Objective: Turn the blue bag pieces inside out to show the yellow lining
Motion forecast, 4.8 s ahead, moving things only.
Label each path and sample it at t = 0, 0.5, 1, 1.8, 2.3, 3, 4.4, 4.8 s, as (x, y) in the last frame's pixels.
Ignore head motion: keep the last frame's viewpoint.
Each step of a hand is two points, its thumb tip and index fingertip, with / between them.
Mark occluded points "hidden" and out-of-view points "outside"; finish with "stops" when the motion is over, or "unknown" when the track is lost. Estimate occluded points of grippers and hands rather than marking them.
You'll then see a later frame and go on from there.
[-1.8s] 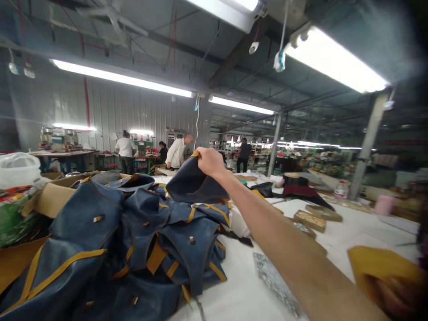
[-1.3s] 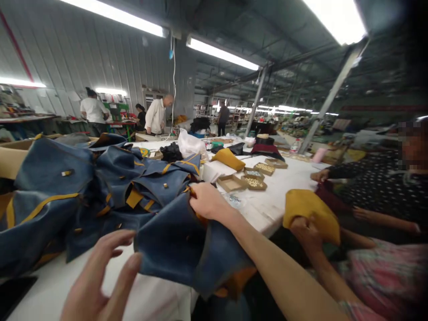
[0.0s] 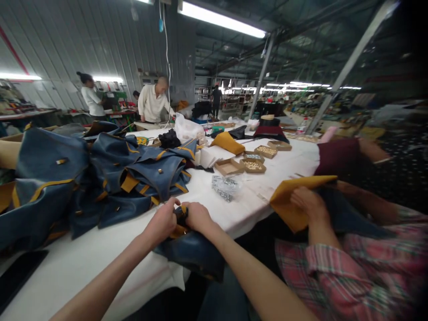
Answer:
blue bag piece with yellow lining: (189, 245) (188, 257) (179, 269) (172, 286) (178, 287) (190, 274) (174, 270) (179, 234)
left hand: (167, 215)/(178, 205) (162, 223)/(165, 220) (165, 231)/(172, 216) (166, 263)/(171, 250) (183, 232)/(179, 230) (185, 234)/(178, 210) (174, 245)/(180, 239) (171, 230)/(181, 217)
right hand: (186, 216)/(181, 208) (177, 230)/(181, 226) (175, 243)/(172, 236) (181, 269)/(172, 246) (190, 229)/(178, 228) (209, 231)/(188, 223) (198, 273)/(208, 279) unknown

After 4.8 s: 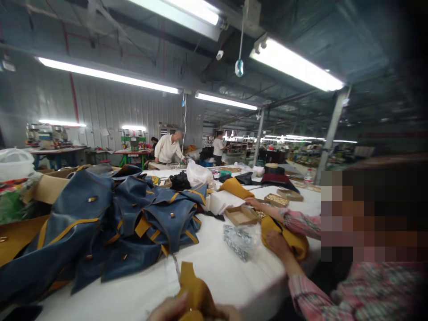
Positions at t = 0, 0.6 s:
blue bag piece with yellow lining: (194, 299) outside
left hand: (186, 291)/(195, 276) (175, 280)/(191, 291)

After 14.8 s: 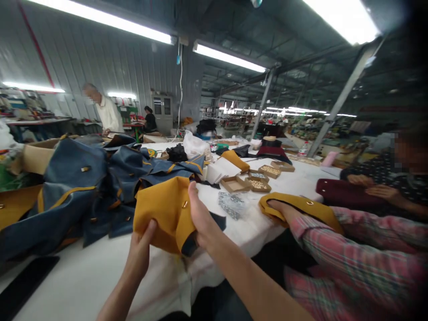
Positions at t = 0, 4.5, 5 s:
blue bag piece with yellow lining: (167, 214) (253, 160) (253, 160)
blue bag piece with yellow lining: (193, 167) (190, 161) (195, 145)
right hand: (189, 182)/(176, 189) (196, 161)/(193, 159) (225, 130)/(227, 133)

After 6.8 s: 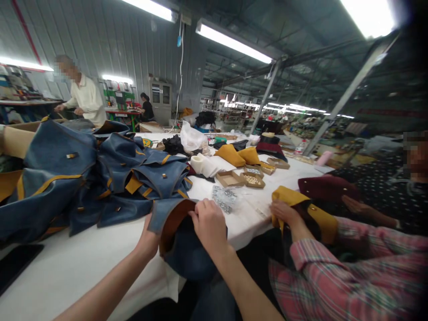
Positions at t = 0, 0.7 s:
blue bag piece with yellow lining: (184, 239) (183, 225)
left hand: (172, 208)/(173, 207) (163, 214)/(154, 199)
right hand: (191, 211)/(195, 209) (176, 219)/(174, 212)

